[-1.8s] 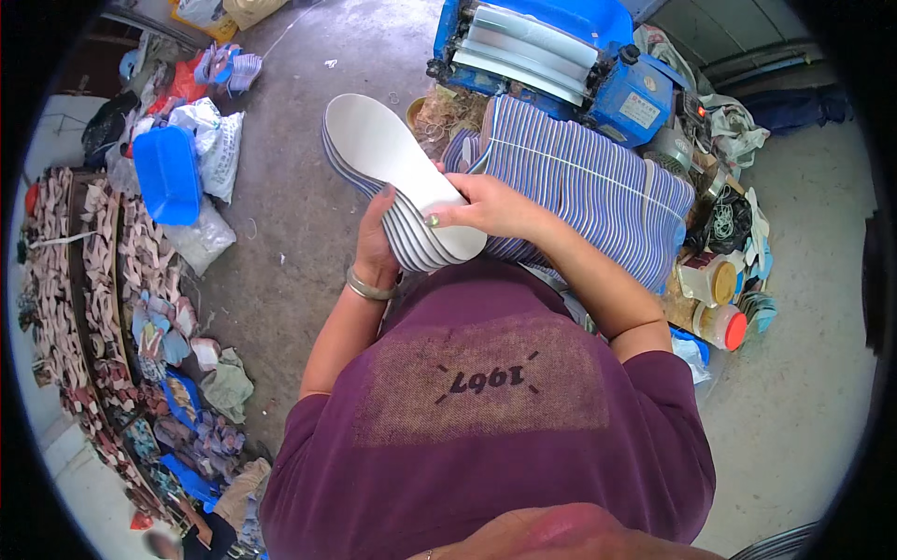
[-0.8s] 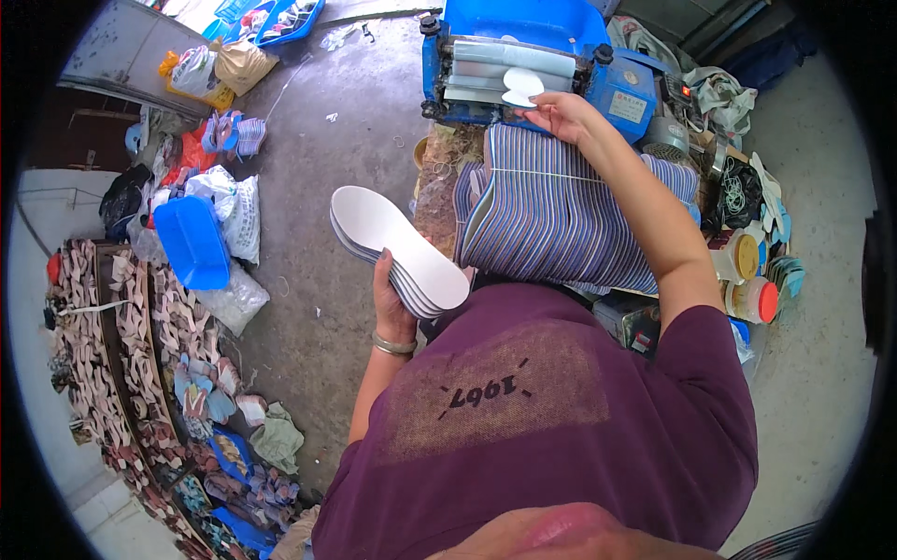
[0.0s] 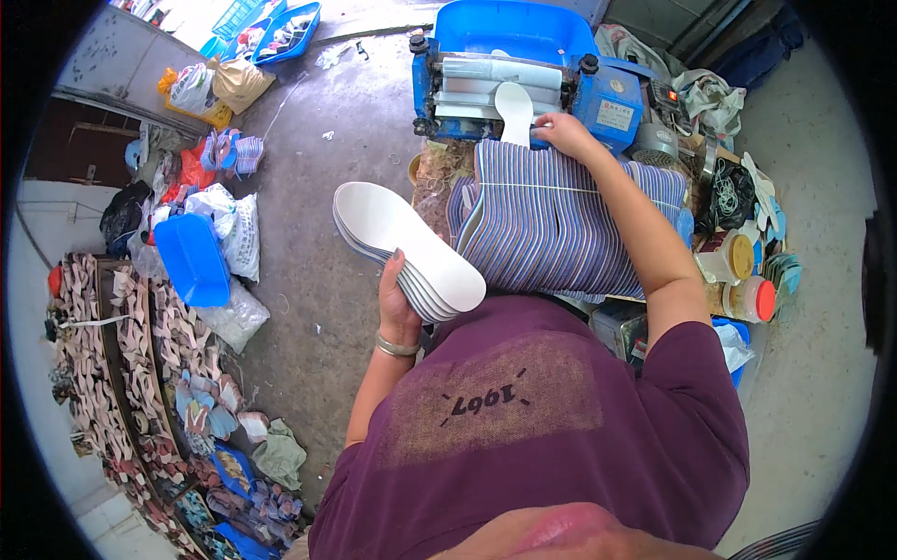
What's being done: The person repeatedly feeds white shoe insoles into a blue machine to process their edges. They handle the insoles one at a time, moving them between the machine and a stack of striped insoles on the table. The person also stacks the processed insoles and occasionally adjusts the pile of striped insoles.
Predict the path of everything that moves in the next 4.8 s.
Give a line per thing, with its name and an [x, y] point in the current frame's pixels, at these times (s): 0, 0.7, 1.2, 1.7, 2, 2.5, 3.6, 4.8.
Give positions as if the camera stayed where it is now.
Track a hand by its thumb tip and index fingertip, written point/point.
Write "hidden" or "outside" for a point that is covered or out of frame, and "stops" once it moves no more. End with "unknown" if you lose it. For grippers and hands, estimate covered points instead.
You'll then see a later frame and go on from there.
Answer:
stack of white insoles: [409, 249] [412, 248] [411, 240] [409, 229] [414, 230] [413, 250] [434, 253] [421, 245]
white insole: [514, 113] [506, 114] [510, 120] [533, 47] stops
white insole: hidden hidden hidden hidden [429, 212] [500, 128] [518, 101] [484, 56]
left hand: [399, 251]/[421, 231] [402, 250]/[425, 232] [402, 242]/[424, 227] [401, 232]/[424, 217] [423, 226]/[438, 214] [409, 253]/[433, 234] [438, 256]/[457, 236] [417, 244]/[439, 225]
right hand: [533, 134]/[537, 127] [523, 145]/[521, 144] [505, 138]/[512, 141] [512, 121]/[513, 109] [476, 242]/[468, 233] [525, 151]/[514, 131] [529, 116]/[525, 106] [498, 215]/[483, 200]

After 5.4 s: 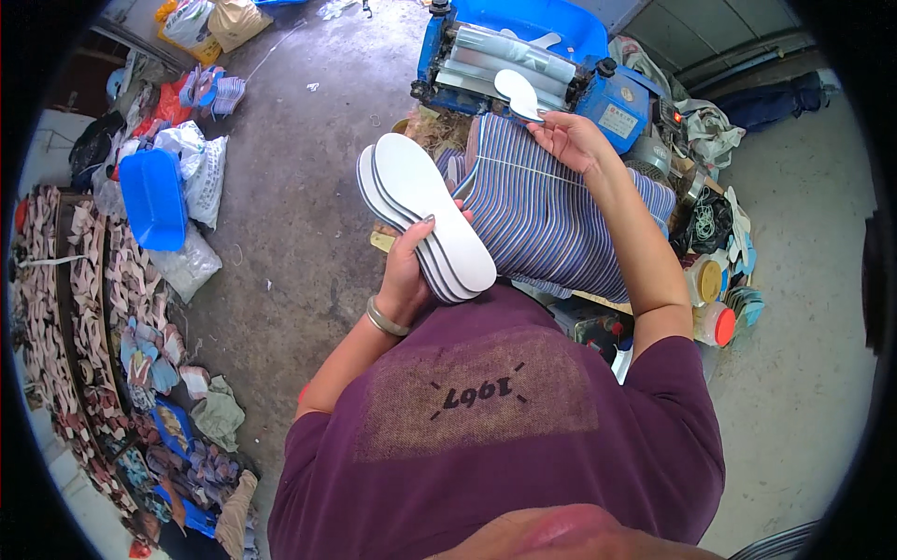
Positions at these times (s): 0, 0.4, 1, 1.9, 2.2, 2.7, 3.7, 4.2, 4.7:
stack of white insoles: [426, 217] [427, 215] [426, 214] [356, 229] [263, 225] [217, 215] [337, 48] [312, 25] [300, 20]
white insole: [519, 94] [518, 88] [516, 87] [344, 202] [249, 211] [209, 204] [345, 27] [320, 9] [306, 3]
left hand: [430, 219]/[452, 202] [434, 219]/[448, 200] [432, 217]/[446, 199] [347, 207]/[387, 197] [262, 221]/[290, 207] [216, 209]/[238, 204] [348, 44]/[358, 59] [319, 18]/[336, 33] [307, 14]/[325, 25]
right hand: [543, 113]/[532, 114] [540, 100]/[530, 103] [539, 103]/[530, 104] [420, 252]/[403, 219] [334, 262]/[332, 239] [337, 225]/[344, 208] [370, 127]/[386, 124] [425, 3]/outside [451, 30]/[462, 22]

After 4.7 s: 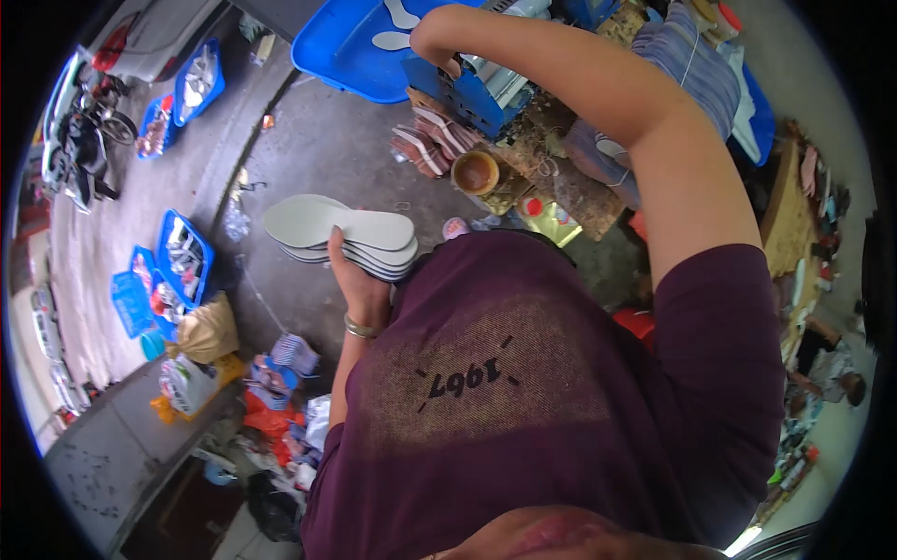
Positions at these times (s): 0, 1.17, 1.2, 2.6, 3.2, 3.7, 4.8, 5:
stack of white insoles: [341, 241] [466, 398] [466, 399] [468, 199] [447, 166] [484, 197] [515, 200] [514, 181]
white insole: [339, 223] [457, 414] [458, 415] [501, 148] [553, 39] [554, 25] hidden hidden
white insole: hidden hidden hidden hidden hidden [573, 182] [634, 113] [617, 70]
black machine knob: [437, 56] [436, 27] [438, 28] [449, 62] stops
left hand: [337, 230]/[363, 211] [453, 403]/[447, 376] [454, 404]/[447, 377] [488, 185]/[489, 172] [457, 175]/[465, 158] [505, 185]/[508, 173] [523, 196]/[536, 185] [522, 182]/[539, 168]
right hand: [461, 70]/[437, 57] [440, 25]/[438, 20] [442, 26]/[438, 20] [560, 160]/[551, 150] [599, 47]/[597, 40] [559, 210]/[546, 196] [636, 112]/[624, 97] [636, 81]/[627, 72]

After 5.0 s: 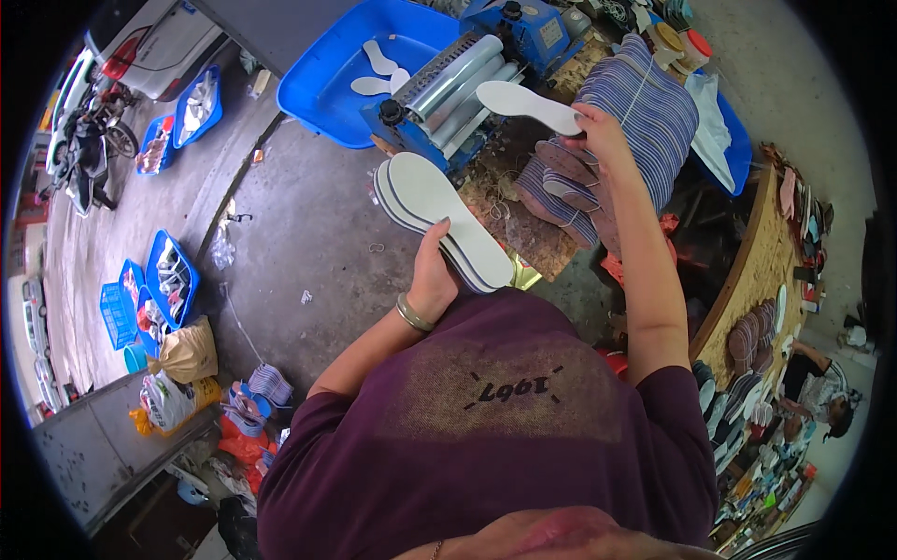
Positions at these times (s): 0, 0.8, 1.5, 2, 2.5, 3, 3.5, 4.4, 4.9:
stack of white insoles: [443, 221] [482, 211] [497, 194] [487, 201] [484, 198] [490, 147] [514, 169] [510, 173] [501, 170]
white insole: [530, 105] [521, 50] [521, 50] hidden hidden hidden hidden hidden hidden
white insole: hidden [501, 174] [559, 85] [528, 88] [498, 85] [521, 96] [492, 56] hidden hidden
white insole: hidden hidden hidden hidden hidden hidden [568, 115] [525, 77] [553, 84]
left hand: [450, 222]/[470, 209] [501, 191]/[501, 181] [490, 188]/[516, 188] [490, 198]/[498, 187] [488, 200]/[498, 195] [491, 136]/[508, 142] [516, 151]/[534, 156] [518, 167]/[518, 165] [506, 169]/[513, 171]
right hand: [576, 115]/[569, 107] [552, 205]/[537, 183] [578, 97]/[566, 86] [557, 85]/[547, 79] [515, 93]/[514, 88] [525, 128]/[534, 127] [578, 110]/[564, 95] [540, 80]/[538, 69] [559, 91]/[552, 70]

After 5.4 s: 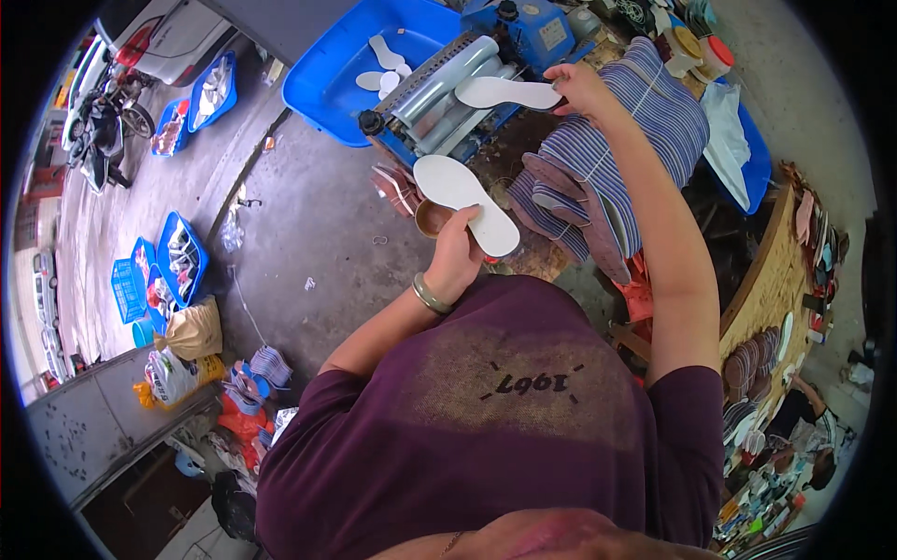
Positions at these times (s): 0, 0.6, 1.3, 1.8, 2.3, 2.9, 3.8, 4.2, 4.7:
stack of white insoles: [467, 203] [488, 190] [655, 265] [625, 232] [594, 73] [482, 100] [535, 87] [535, 87] hidden
white insole: [507, 92] [487, 105] [487, 105] hidden hidden hidden hidden hidden hidden
left hand: [474, 208]/[480, 201] [481, 197]/[491, 193] [615, 209]/[622, 215] [592, 198]/[601, 207] [516, 219]/[521, 253] [430, 243]/[459, 259] [563, 251]/[567, 246] [600, 234]/[582, 213] [598, 228]/[574, 203]
right hand: [555, 90]/[542, 77] [540, 143]/[532, 121] [614, 238]/[637, 217] [609, 205]/[615, 201] [610, 138]/[618, 103] [543, 114]/[544, 97] [706, 157]/[702, 141] [709, 184]/[709, 170] [698, 123]/[697, 115]

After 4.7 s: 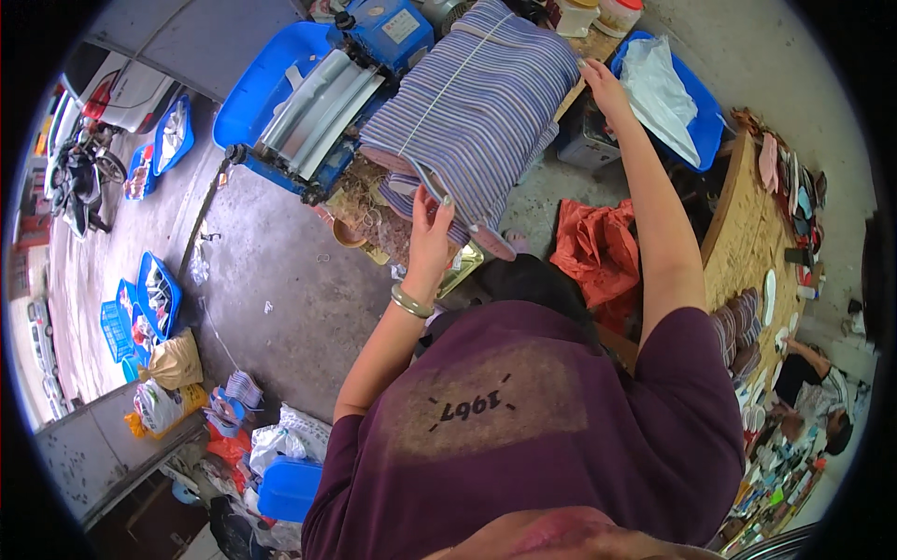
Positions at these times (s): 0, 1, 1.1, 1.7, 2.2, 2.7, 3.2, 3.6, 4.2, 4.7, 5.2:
large tied bundle of striped insoles: [474, 115] [548, 26] [558, 24] [579, 59] [490, 95] [502, 80] [525, 61] stops
small stack of striped insoles: hidden hidden hidden hidden hidden hidden hidden [536, 30] [525, 41] [521, 19] outside
left hand: [446, 201]/[428, 182] [568, 49]/outside [581, 46]/outside [575, 135]/[506, 83] [436, 182]/[390, 185] [570, 92]/[561, 43] [560, 66]/[539, 19] [546, 54]/[507, 10] [513, 55]/[515, 12] [517, 31]/outside outside
right hand: [581, 67]/[585, 61] [596, 36]/[570, 34] [599, 37]/[571, 35] [634, 66]/[611, 64] [549, 62]/[536, 29] [552, 94]/[549, 45] [554, 69]/[542, 19] [543, 55]/[545, 19] [543, 74]/[551, 39] [550, 62]/[547, 52] [533, 76]/[522, 58]

